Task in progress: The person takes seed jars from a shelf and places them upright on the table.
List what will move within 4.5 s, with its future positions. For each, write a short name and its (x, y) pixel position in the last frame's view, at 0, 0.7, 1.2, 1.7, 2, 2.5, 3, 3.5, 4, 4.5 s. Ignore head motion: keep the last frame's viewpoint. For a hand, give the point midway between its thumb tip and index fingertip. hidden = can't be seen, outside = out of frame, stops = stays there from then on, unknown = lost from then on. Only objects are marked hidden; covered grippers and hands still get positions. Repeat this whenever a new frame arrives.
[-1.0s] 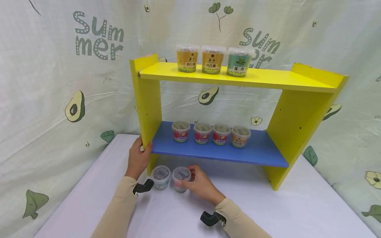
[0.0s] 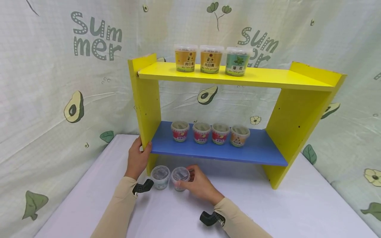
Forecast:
right hand: (182, 179) (188, 171) (195, 170) (201, 166) (207, 162) (216, 156) (223, 141) (233, 120) (251, 89) (262, 68)

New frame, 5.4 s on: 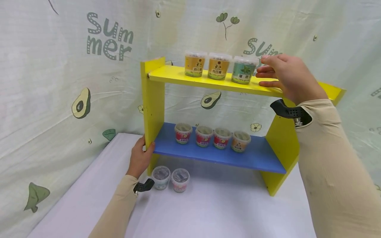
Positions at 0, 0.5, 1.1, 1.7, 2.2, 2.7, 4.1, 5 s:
teal-label seed jar: (244, 70) (244, 70) (244, 70) (244, 70) (244, 70) (248, 69) (265, 63) (271, 74)
right hand: (263, 58) (252, 55) (245, 57) (244, 61) (245, 60) (249, 60) (273, 49) (279, 57)

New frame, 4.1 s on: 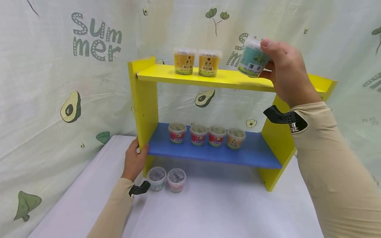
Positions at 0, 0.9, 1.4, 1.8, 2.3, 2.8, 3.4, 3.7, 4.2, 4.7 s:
teal-label seed jar: (254, 58) (260, 69) (257, 80) (253, 97) (239, 120) (225, 145) (216, 159) (216, 162) (214, 165) (209, 172)
right hand: (261, 43) (267, 51) (265, 61) (264, 76) (248, 109) (230, 136) (219, 151) (219, 154) (217, 159) (211, 168)

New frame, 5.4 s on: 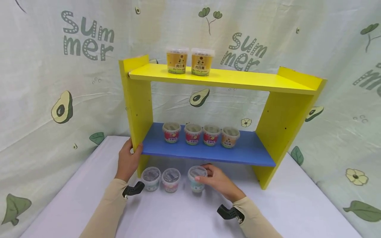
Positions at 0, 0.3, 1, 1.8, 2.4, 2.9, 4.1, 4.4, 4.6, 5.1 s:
right hand: (198, 174) (197, 174) (194, 178) (192, 179) (194, 176) (204, 171) (207, 171) (208, 168) (209, 164) (214, 139)

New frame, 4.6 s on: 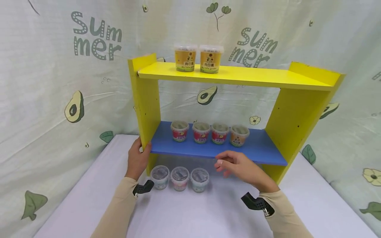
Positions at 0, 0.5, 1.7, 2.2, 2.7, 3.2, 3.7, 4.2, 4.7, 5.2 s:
yellow-label seed jar: (211, 59) (211, 59) (211, 59) (211, 59) (211, 59) (211, 60) (210, 59) (213, 58) (221, 50) (221, 48)
right hand: (219, 163) (223, 138) (242, 55) (234, 49) (220, 52) (209, 54) (208, 53) (214, 48) (222, 36) (226, 34)

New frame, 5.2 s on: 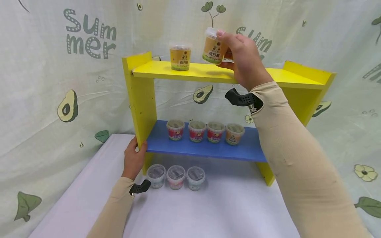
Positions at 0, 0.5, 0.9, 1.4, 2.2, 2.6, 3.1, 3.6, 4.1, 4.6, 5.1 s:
yellow-label seed jar: (215, 47) (223, 49) (233, 59) (242, 77) (239, 135) (233, 150) (227, 161) (224, 173) (221, 178) stops
right hand: (220, 33) (227, 35) (241, 44) (252, 64) (248, 128) (241, 145) (233, 157) (228, 169) (226, 175) (224, 176) (222, 177)

